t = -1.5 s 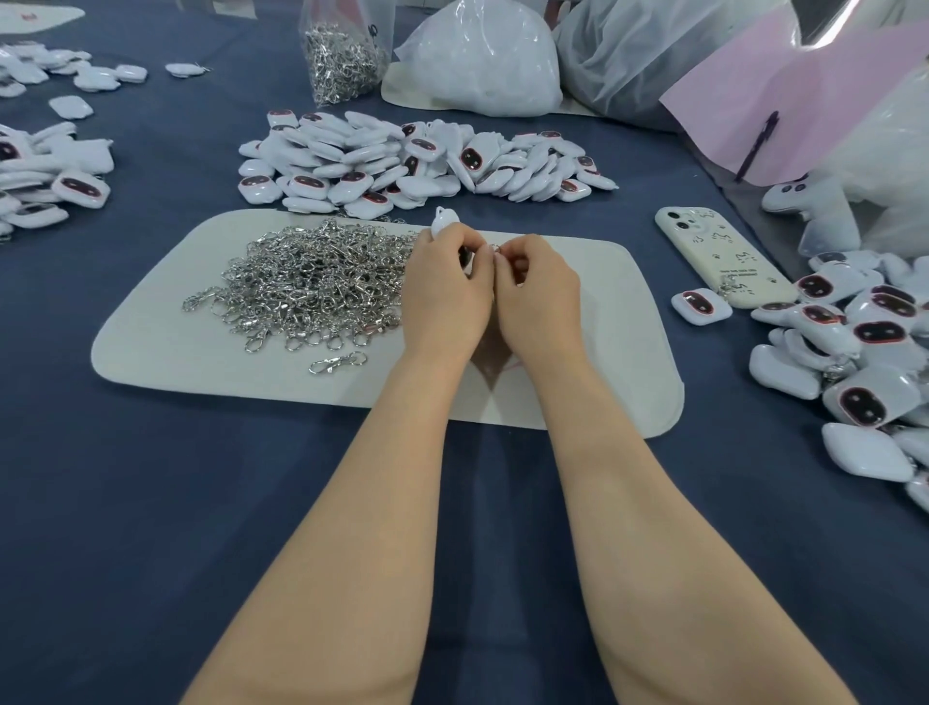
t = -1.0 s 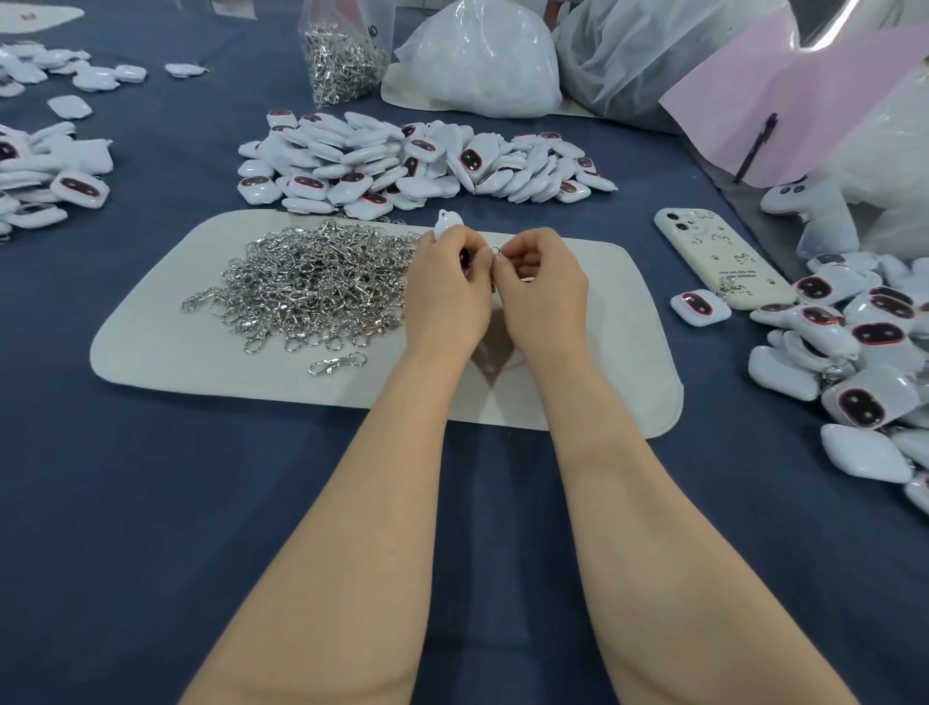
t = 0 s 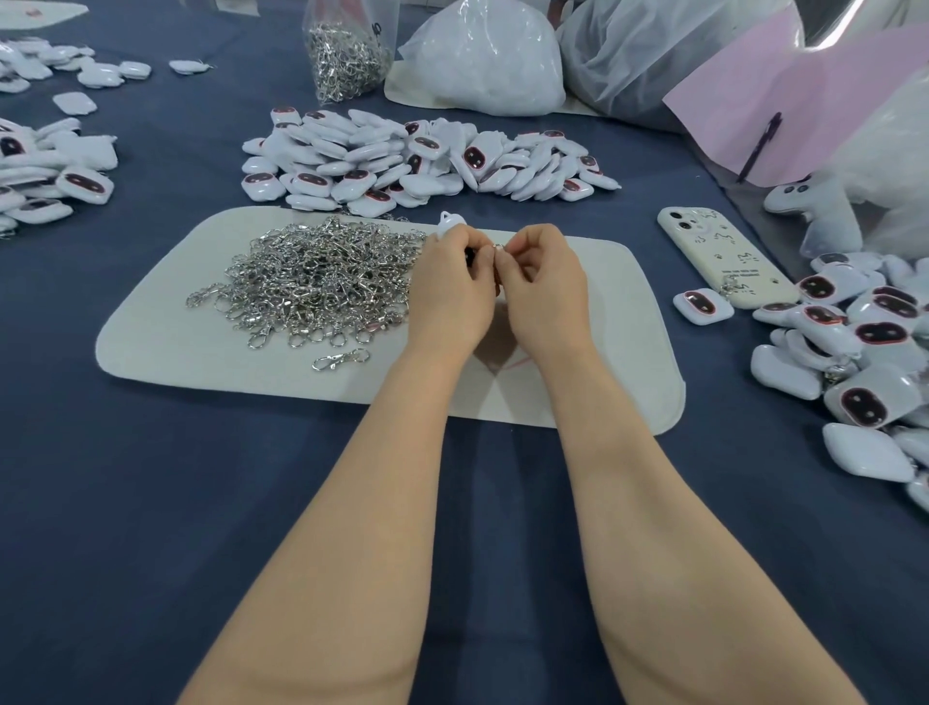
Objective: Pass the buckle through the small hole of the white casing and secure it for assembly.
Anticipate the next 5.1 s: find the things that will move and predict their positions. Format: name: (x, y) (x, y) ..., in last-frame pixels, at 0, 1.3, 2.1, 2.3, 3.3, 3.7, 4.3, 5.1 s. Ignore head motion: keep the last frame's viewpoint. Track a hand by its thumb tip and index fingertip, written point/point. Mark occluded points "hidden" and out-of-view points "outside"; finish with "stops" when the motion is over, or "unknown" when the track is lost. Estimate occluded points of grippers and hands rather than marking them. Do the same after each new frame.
white casing with dark face: (459, 238) (491, 253) (487, 263) (481, 262) (485, 246) (473, 239) (482, 244) (464, 242)
metal clasp buckle: (498, 259) (518, 275) (511, 279) (506, 283) (508, 249) (504, 278) (503, 251) (487, 242)
left hand: (482, 246)/(489, 250) (506, 251)/(503, 253) (504, 250)/(486, 255) (497, 252)/(481, 252) (481, 225)/(485, 247) (494, 212)/(481, 238) (472, 224)/(487, 243) (458, 228)/(469, 251)
right hand: (503, 253)/(508, 249) (542, 253)/(541, 249) (528, 259)/(522, 254) (521, 267)/(513, 265) (521, 224)/(516, 223) (514, 248)/(505, 254) (507, 238)/(505, 226) (497, 236)/(486, 221)

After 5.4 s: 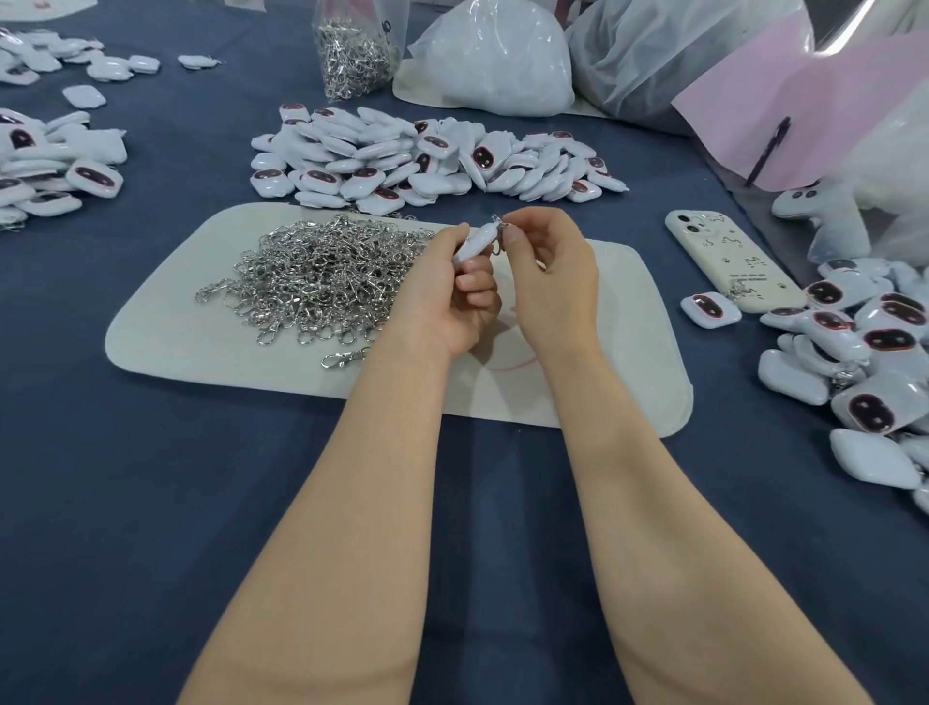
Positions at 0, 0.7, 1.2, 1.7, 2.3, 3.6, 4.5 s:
white casing with dark face: (476, 243) (476, 242) (480, 235) (491, 232) (488, 235) (490, 230) outside
metal clasp buckle: (498, 235) (497, 239) (509, 254) (519, 266) (511, 237) hidden hidden
left hand: (474, 231)/(480, 248) (474, 231)/(470, 252) (470, 210)/(472, 238) (514, 209)/(493, 249) (468, 212)/(484, 241) (485, 218)/(484, 238) (928, 257)/(905, 263)
right hand: (509, 228)/(504, 219) (506, 229)/(499, 217) (521, 230)/(512, 228) (527, 245)/(518, 246) (522, 225)/(517, 223) (524, 234)/(521, 210) outside

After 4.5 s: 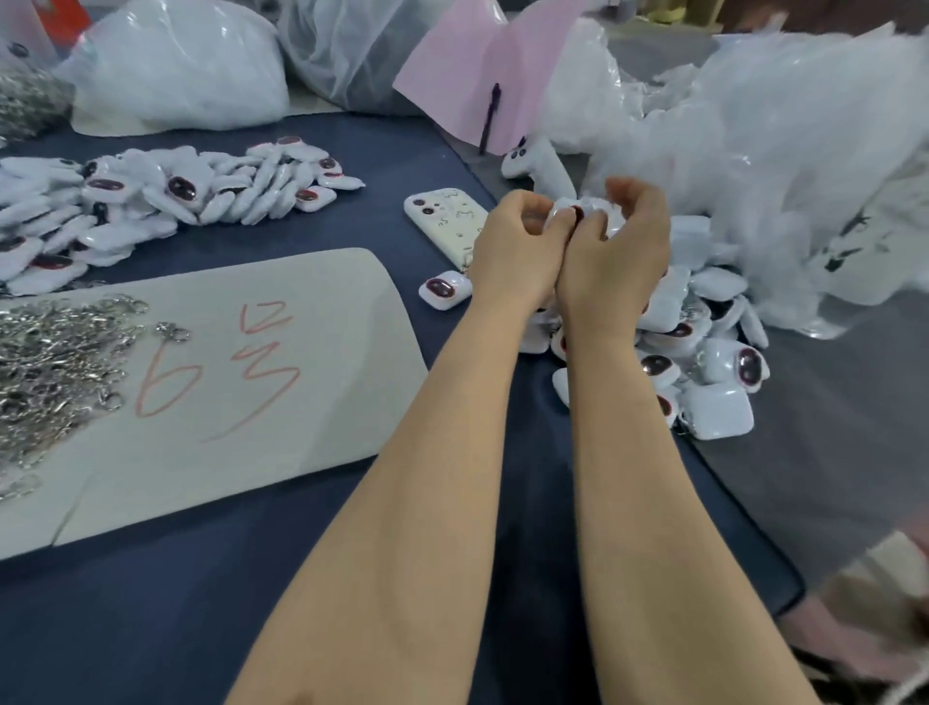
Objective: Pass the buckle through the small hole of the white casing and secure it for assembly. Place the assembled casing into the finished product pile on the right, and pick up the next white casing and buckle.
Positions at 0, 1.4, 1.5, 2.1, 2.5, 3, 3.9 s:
handful of white casings: (181, 198) (181, 198) (181, 198) (197, 184) (210, 186) (226, 203) (214, 274)
left hand: (570, 200)/(560, 209) (160, 196)/(168, 200) (161, 199)/(162, 199) (199, 203)/(218, 203) (174, 171)/(176, 165) (194, 182)/(189, 175) (151, 260)/(165, 245)
right hand: (603, 210)/(611, 179) (233, 210)/(228, 187) (223, 214)/(216, 186) (224, 222)/(209, 216) (242, 185)/(225, 173) (223, 186)/(243, 169) (300, 273)/(292, 232)

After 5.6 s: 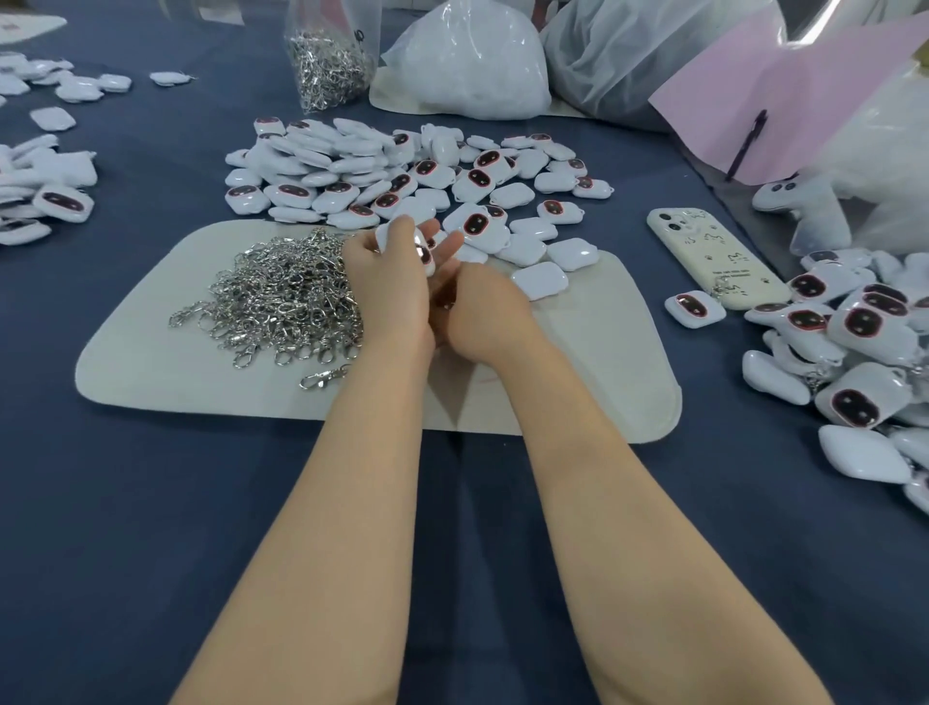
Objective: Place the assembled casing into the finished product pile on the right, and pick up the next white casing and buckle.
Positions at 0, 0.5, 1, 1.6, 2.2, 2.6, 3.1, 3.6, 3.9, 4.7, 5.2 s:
white casing with dark face: (409, 247) (449, 258) stops
left hand: (407, 223)/(397, 222) (482, 251)/(487, 254) (475, 256)/(477, 261) (472, 251)/(474, 254) (471, 248)/(475, 259) (467, 249)/(473, 256) stops
right hand: (441, 312)/(439, 300) (494, 259)/(484, 250) (495, 259)/(475, 242) (482, 247)/(476, 244) (482, 260)/(471, 248) (494, 255)/(485, 240) (482, 256)/(486, 245) stops

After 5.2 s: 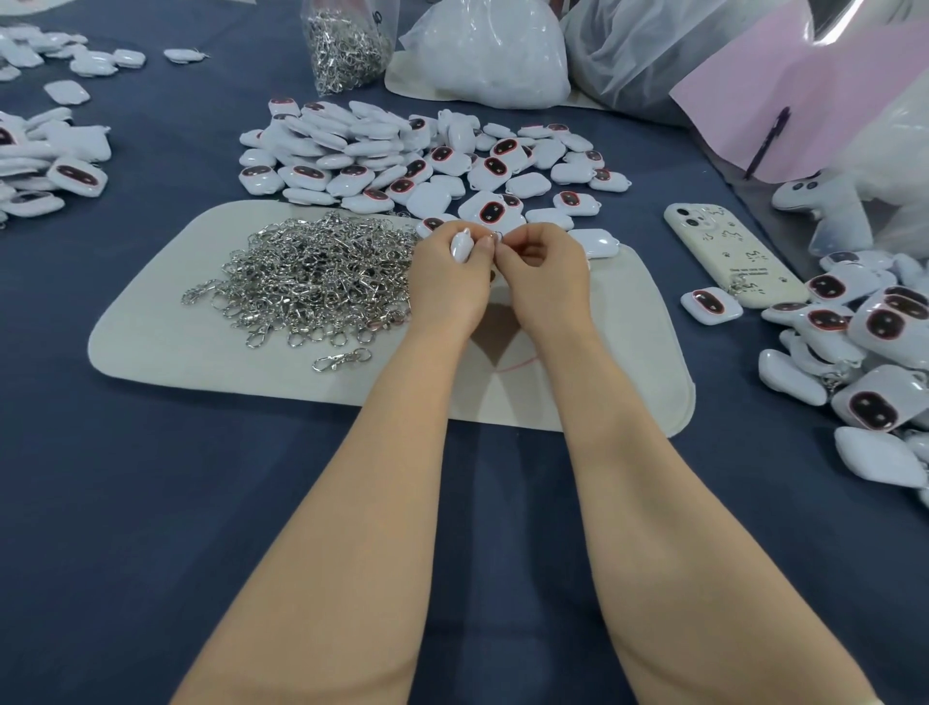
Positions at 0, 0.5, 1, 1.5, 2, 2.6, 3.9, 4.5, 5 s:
white casing with dark face: (462, 246) (473, 248) (462, 245) (462, 245) (461, 245) (465, 246) (475, 260) (478, 248) (486, 239)
right hand: (500, 245)/(503, 239) (504, 247)/(501, 245) (499, 244)/(500, 240) (502, 246)/(504, 244) (507, 248)/(504, 247) (510, 247)/(513, 248) (516, 257)/(511, 255) (503, 239)/(499, 221) (522, 224)/(520, 213)

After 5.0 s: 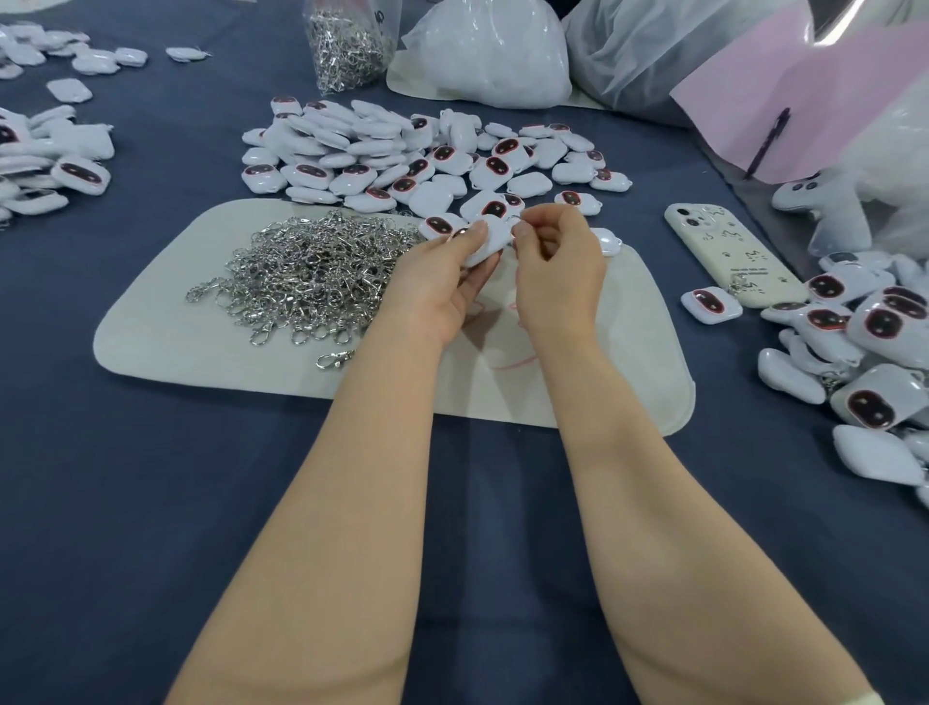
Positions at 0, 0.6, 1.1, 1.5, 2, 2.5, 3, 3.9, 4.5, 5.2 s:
white casing with dark face: (488, 238) (456, 232) (474, 235) (490, 242) (475, 219) (476, 227) (453, 229) (460, 225) (461, 225) (870, 235)
metal clasp buckle: (514, 237) (489, 249) (499, 225) (514, 224) (510, 234) (496, 241) (482, 248) (493, 245) (484, 264) hidden
left hand: (486, 231)/(486, 230) (465, 216)/(460, 213) (468, 223)/(475, 228) (485, 230)/(489, 233) (481, 199)/(478, 176) (483, 212)/(473, 178) (443, 218)/(450, 217) (456, 210)/(441, 203) (459, 218)/(445, 197) (835, 217)/(843, 281)
right hand: (524, 223)/(521, 212) (505, 249)/(489, 239) (510, 226)/(501, 218) (531, 221)/(521, 210) (533, 230)/(518, 225) (506, 257)/(493, 251) (493, 235)/(488, 233) (513, 240)/(503, 244) (493, 234)/(487, 219) (885, 236)/(903, 224)

